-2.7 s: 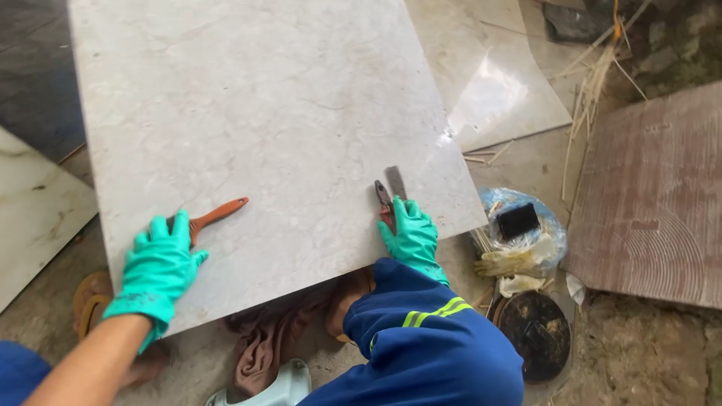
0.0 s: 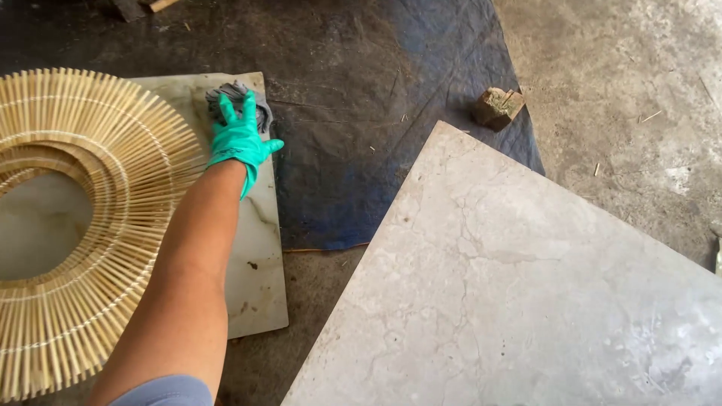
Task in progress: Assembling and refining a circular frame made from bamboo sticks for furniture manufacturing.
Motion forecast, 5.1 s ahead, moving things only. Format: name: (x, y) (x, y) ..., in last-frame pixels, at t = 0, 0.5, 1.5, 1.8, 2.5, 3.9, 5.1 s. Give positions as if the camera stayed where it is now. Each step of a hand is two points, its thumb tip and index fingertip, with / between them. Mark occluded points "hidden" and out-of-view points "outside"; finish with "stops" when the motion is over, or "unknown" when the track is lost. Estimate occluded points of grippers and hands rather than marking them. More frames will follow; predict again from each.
bamboo stick ring: (32, 220) (32, 220) (32, 220) (32, 220) (32, 220) (32, 220) (124, 226)
crumpled grey rag: (238, 107) (253, 136) outside outside outside outside (258, 309)
left hand: (281, 144)/(246, 88) (251, 146)/(249, 137) (320, 370)/(330, 319) (293, 403)/(296, 333) outside/(271, 364) outside/(269, 373) (157, 308)/(137, 269)

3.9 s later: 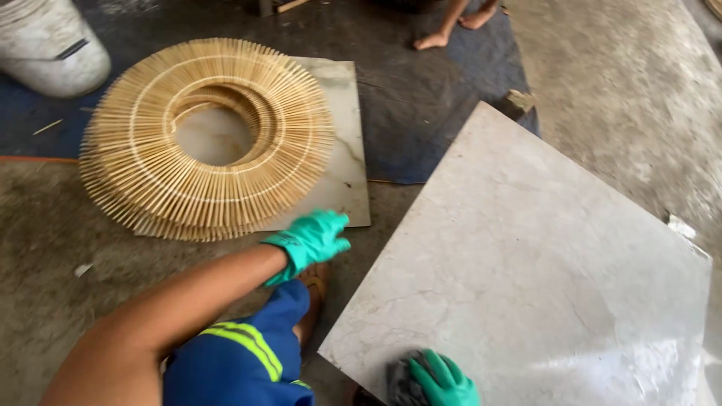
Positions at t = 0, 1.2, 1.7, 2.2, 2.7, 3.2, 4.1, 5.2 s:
bamboo stick ring: (217, 126) (223, 125) (210, 109) (202, 102) (317, 181) (429, 241) (438, 255) (437, 255)
crumpled grey rag: (408, 379) (352, 165) stops
left hand: (345, 249)/(343, 223) (254, 179)/(238, 151) (242, 174)/(229, 139) (242, 179)/(234, 140) (357, 244)/(350, 204) (400, 337)/(419, 306) (411, 343)/(428, 319) (419, 347)/(435, 325)

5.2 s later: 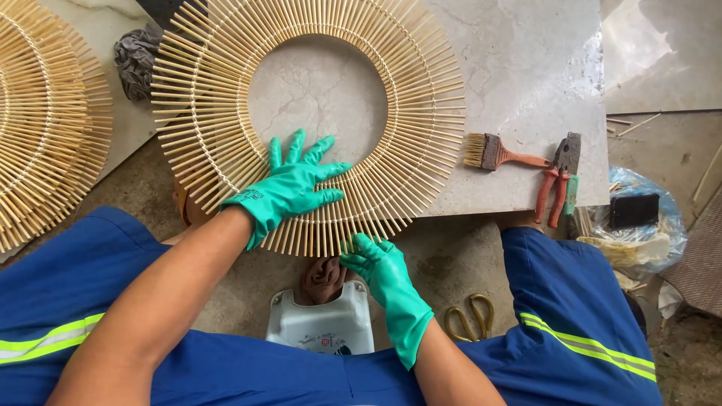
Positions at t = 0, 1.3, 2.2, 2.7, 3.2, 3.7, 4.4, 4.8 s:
bamboo stick ring: (316, 105) (328, 103) (330, 100) (327, 103) (330, 99) (322, 98) (332, 98) (332, 99)
left hand: (339, 199)/(346, 169) (337, 198)/(346, 168) (340, 193)/(346, 167) (326, 193)/(336, 170) (353, 191)/(356, 163) (344, 188)/(344, 162) stops
right hand: (364, 238)/(357, 238) (375, 237)/(369, 237) (371, 236)/(364, 235) (377, 235)/(370, 236) (376, 236)/(370, 234) (378, 233)/(371, 233) (374, 237)/(369, 237) (373, 238)/(367, 238)

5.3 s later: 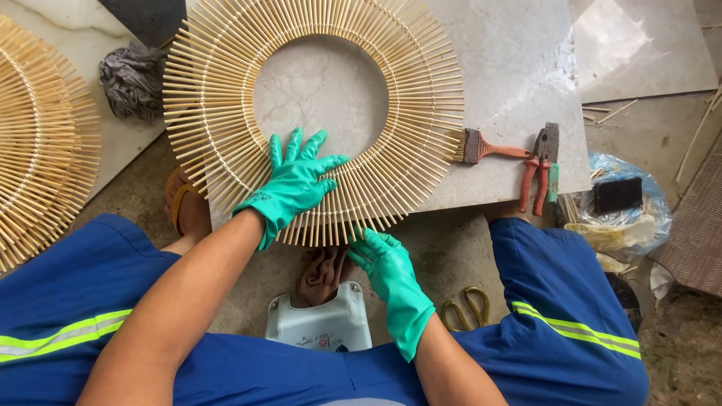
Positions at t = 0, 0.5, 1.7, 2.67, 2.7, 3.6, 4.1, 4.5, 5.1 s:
left hand: (334, 184)/(344, 160) (340, 190)/(342, 170) (330, 188)/(336, 166) (325, 189)/(320, 167) (327, 187)/(322, 168) (339, 184)/(344, 166) (344, 190)/(348, 163) (339, 189)/(343, 167) (349, 188)/(343, 164)
right hand: (370, 233)/(367, 233) (363, 235)/(358, 237) (363, 234)/(358, 234) (386, 223)/(376, 221) (384, 223)/(373, 222) (364, 240)/(359, 237) stops

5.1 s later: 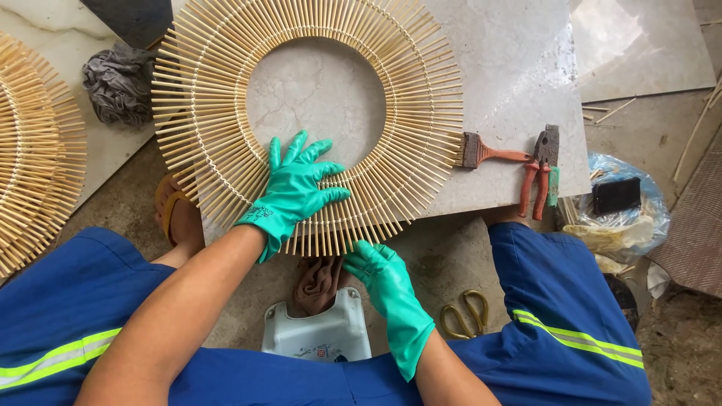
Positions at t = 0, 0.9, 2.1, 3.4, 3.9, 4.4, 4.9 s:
left hand: (346, 196)/(339, 171) (344, 198)/(341, 172) (336, 194)/(337, 166) (309, 198)/(319, 179) (346, 201)/(348, 170) (316, 198)/(322, 179) (329, 195)/(331, 168)
right hand: (366, 244)/(361, 244) (368, 245)/(361, 243) (365, 241)/(360, 243) (369, 235)/(359, 236) (373, 235)/(366, 232) stops

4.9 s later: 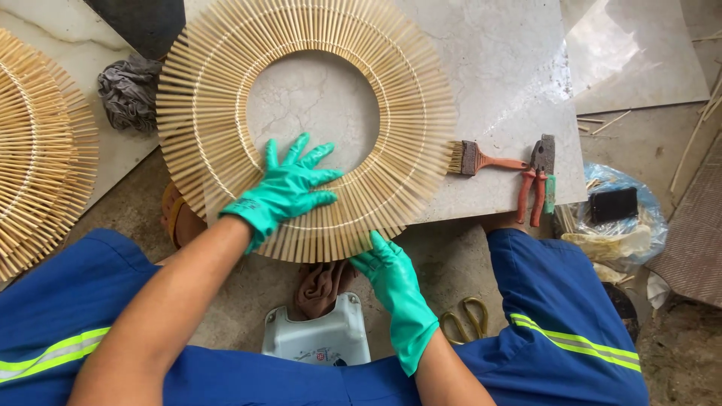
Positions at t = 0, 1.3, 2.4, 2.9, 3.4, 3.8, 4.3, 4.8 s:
bamboo stick ring: (311, 116) (315, 122) (296, 130) (301, 118) (329, 160) (329, 160) (285, 161) (289, 143)
green-handled knife: (549, 174) (549, 174) (549, 174) (549, 174) (546, 207) (559, 209) (569, 103) (275, 91)
left hand: (334, 198)/(336, 171) (334, 202)/(335, 178) (327, 213)/(316, 189) (320, 205)/(305, 171) (243, 197)/(224, 156) (134, 231)/(97, 192) (215, 216)/(215, 170) (262, 214)/(272, 199)
right hand: (377, 237)/(367, 234) (377, 241)/(366, 241) (528, 150)/(536, 158) (544, 303)/(540, 316) (532, 212)/(537, 217) (541, 215)/(552, 223) (573, 144)/(563, 132) (315, 133)/(315, 117)

